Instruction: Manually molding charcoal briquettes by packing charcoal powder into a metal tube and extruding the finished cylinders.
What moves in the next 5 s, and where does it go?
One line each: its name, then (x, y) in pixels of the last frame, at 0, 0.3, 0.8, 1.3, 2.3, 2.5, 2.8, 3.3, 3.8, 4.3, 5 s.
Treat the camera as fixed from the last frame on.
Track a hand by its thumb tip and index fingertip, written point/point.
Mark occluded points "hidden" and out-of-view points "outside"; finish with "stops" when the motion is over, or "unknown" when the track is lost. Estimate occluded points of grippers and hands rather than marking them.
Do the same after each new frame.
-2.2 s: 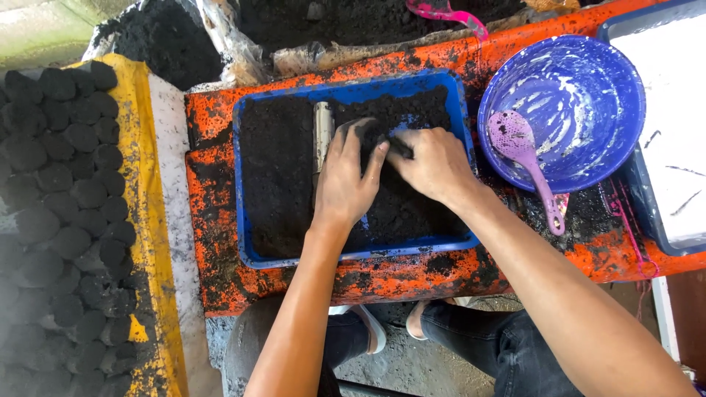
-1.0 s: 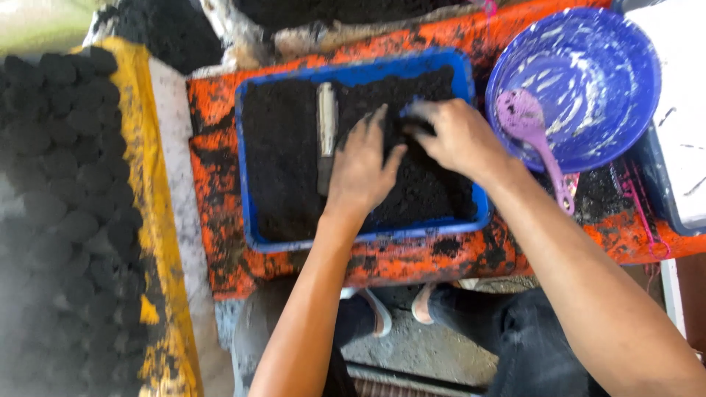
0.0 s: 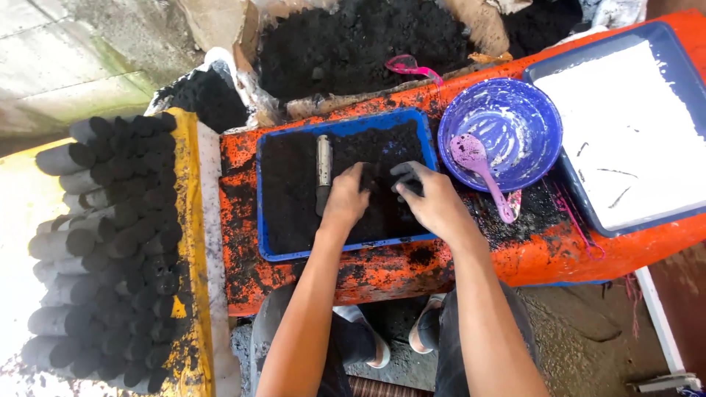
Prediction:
left hand: (371, 187)/(365, 165) (368, 160)/(362, 187) (373, 164)/(364, 167) (405, 194)/(400, 178) (377, 161)/(369, 160) (371, 179)/(357, 157) (371, 184)/(363, 154) (359, 170)/(349, 149) (359, 165)/(350, 161) (362, 154)/(349, 155) (369, 178)/(361, 157)
right hand: (394, 188)/(397, 173) (395, 187)/(395, 173) (393, 188)/(389, 181) (400, 160)/(397, 156) (416, 159)/(411, 158) (388, 169)/(394, 151) (386, 177)/(378, 147) (379, 152)/(388, 162) (380, 165)/(387, 155) (375, 151)/(381, 159) (378, 158)/(386, 154)

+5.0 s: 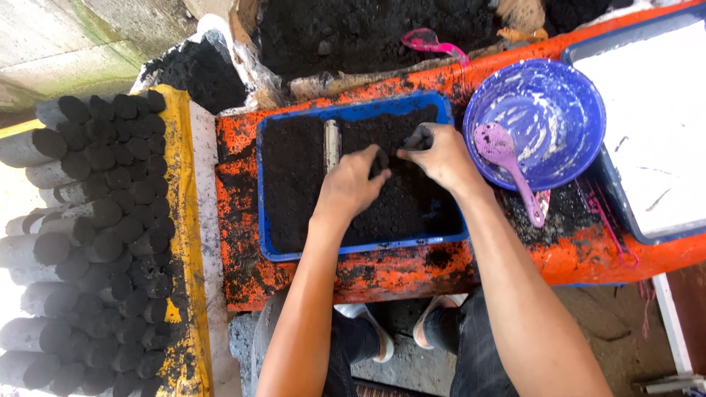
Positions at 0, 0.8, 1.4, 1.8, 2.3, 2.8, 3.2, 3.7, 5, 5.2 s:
left hand: (389, 176)/(378, 150) (367, 222)/(357, 220) (371, 170)/(362, 154) (369, 164)/(363, 148) (367, 164)/(364, 151) (378, 185)/(380, 164) (383, 160)/(373, 152) (379, 172)/(377, 151) (386, 173)/(383, 159) (381, 160)/(374, 154)
right hand: (396, 151)/(406, 146) (406, 143)/(404, 172) (430, 215)/(436, 208) (426, 208)/(429, 207) (392, 173)/(397, 166) (405, 192)/(404, 175) (404, 170)/(403, 158) (390, 169)/(388, 151) (401, 154)/(401, 149) (399, 150)/(401, 153)

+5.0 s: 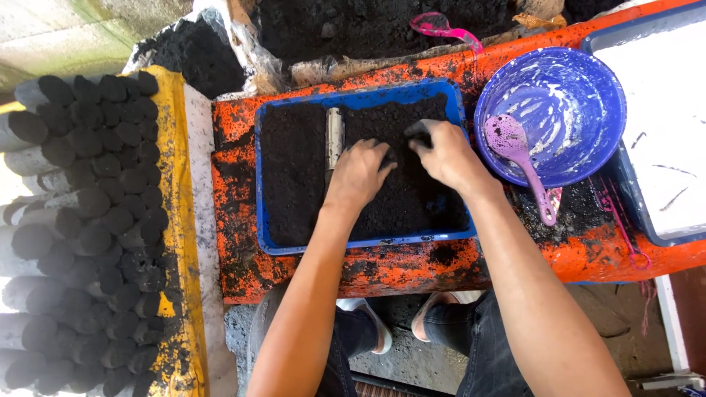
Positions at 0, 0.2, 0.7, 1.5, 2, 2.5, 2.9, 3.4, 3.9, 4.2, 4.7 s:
left hand: (391, 166)/(388, 151) (387, 151)/(379, 145) (380, 153)/(373, 136) (381, 134)/(382, 110) (376, 139)/(375, 120) (382, 121)/(374, 111) (384, 147)/(380, 130) (387, 120)/(370, 112) (395, 143)/(394, 130) (395, 138)/(382, 137) (384, 149)/(381, 136)
right hand: (408, 145)/(408, 140) (406, 142)/(409, 144) (406, 149)/(405, 133) (393, 138)/(392, 110) (401, 138)/(391, 120) (400, 120)/(399, 116) (397, 126)/(400, 128) (400, 129)/(408, 132) (409, 140)/(408, 128) (405, 144)/(404, 133) (399, 160)/(396, 148)

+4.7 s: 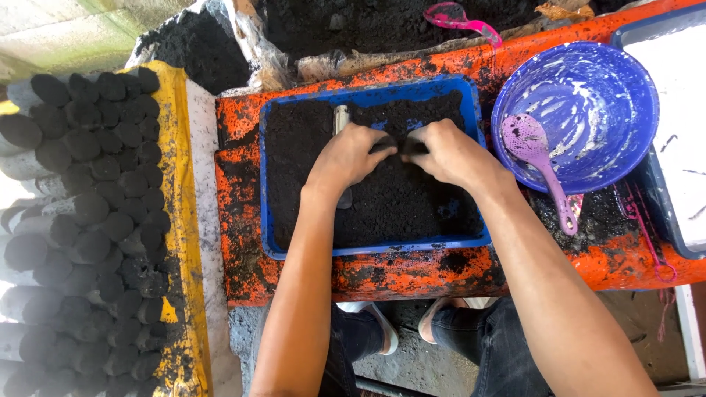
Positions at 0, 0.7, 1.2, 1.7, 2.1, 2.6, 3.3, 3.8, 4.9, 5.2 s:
left hand: (393, 155)/(390, 141) (433, 206)/(419, 143) (417, 149)/(405, 165) (417, 135)/(398, 158) (388, 142)/(382, 118) (394, 124)/(384, 126) (397, 141)/(392, 120) (474, 223)/(450, 162) (424, 160)/(412, 149) (462, 206)/(434, 143)
right hand: (409, 168)/(407, 155) (424, 145)/(426, 126) (431, 137)/(431, 122) (432, 141)/(432, 122) (382, 233)/(396, 157) (414, 165)/(419, 163) (422, 154)/(425, 150) (432, 126)/(444, 115) (435, 125)/(440, 120) (432, 124)/(440, 113)

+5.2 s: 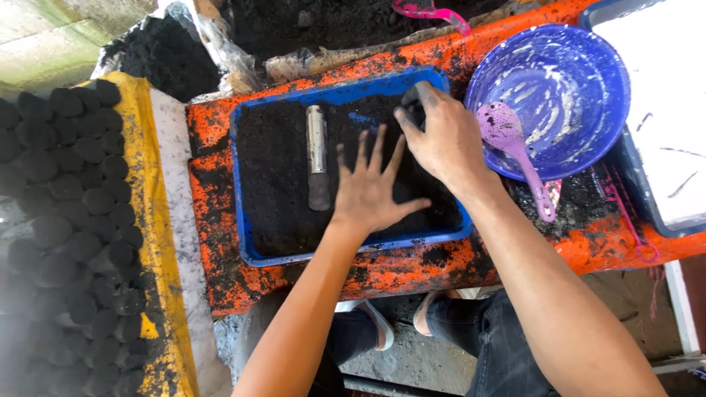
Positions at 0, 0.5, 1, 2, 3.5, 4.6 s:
silver metal tube: (317, 139) (317, 139) (322, 151) (261, 164) (361, 160) (343, 174)
dark plunger rod: (319, 192) (321, 193) (324, 195) (427, 81) (268, 185) (268, 185)
left hand: (434, 200)/(403, 138) (382, 186)/(388, 145) (320, 160)/(304, 149) (303, 153)/(271, 134) (393, 160)/(380, 146) (367, 187)/(355, 150)
right hand: (397, 118)/(406, 107) (393, 141)/(398, 131) (326, 212)/(336, 195) (472, 79)/(488, 51) (414, 68)/(388, 91) (383, 240)/(383, 191)

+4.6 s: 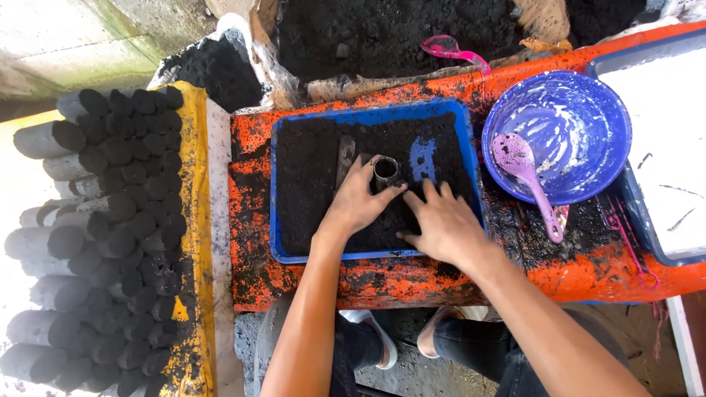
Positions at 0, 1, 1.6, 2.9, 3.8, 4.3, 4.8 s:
left hand: (397, 192)/(387, 160) (424, 181)/(404, 174) (402, 183)/(383, 155) (405, 179)/(383, 153) (410, 172)/(391, 144) (399, 178)/(391, 157) (401, 179)/(387, 157)
right hand: (405, 242)/(407, 199) (423, 107)/(395, 124) (395, 243)/(395, 212) (410, 104)/(408, 126) (417, 100)/(386, 105) (399, 196)/(402, 167) (372, 243)/(376, 225)

